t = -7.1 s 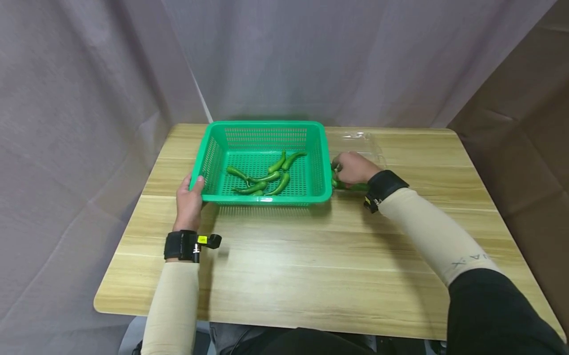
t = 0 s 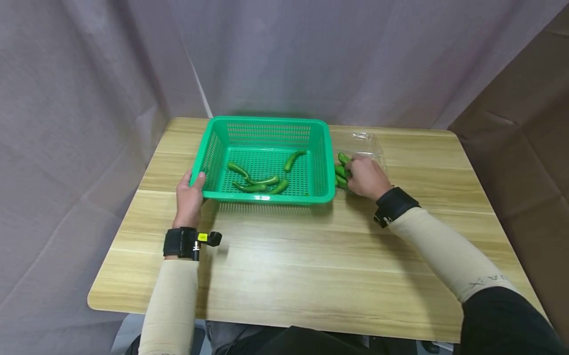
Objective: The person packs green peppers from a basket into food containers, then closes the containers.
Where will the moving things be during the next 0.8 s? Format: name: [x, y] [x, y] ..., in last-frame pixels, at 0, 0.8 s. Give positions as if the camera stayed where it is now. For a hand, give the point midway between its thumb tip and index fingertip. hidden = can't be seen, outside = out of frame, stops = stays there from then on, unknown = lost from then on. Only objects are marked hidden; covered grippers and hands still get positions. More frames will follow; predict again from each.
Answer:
right hand: [358, 175] [334, 144]

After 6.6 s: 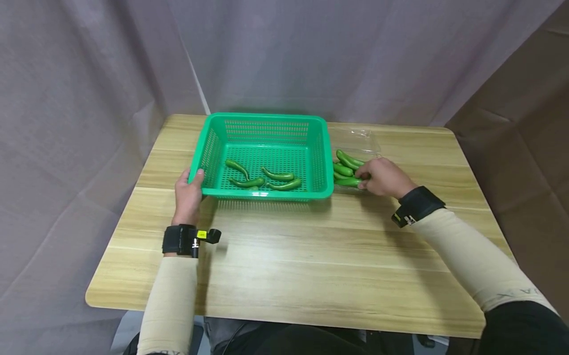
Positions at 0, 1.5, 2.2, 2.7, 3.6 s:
right hand: [365, 183] [360, 183] [363, 181] [360, 183] [331, 155]

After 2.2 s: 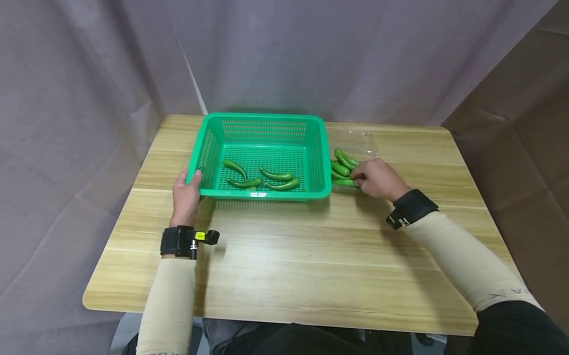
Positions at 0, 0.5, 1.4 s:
right hand: [362, 181] [359, 183] [329, 154]

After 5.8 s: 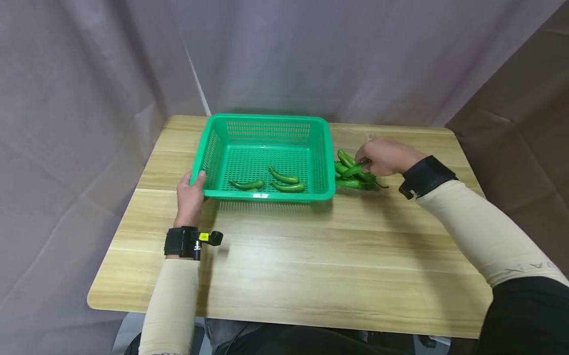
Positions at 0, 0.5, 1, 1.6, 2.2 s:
small tapered green pepper: [353, 171] [343, 177] stops
right hand: [375, 168] [356, 177] [360, 177] [360, 176] [351, 142]

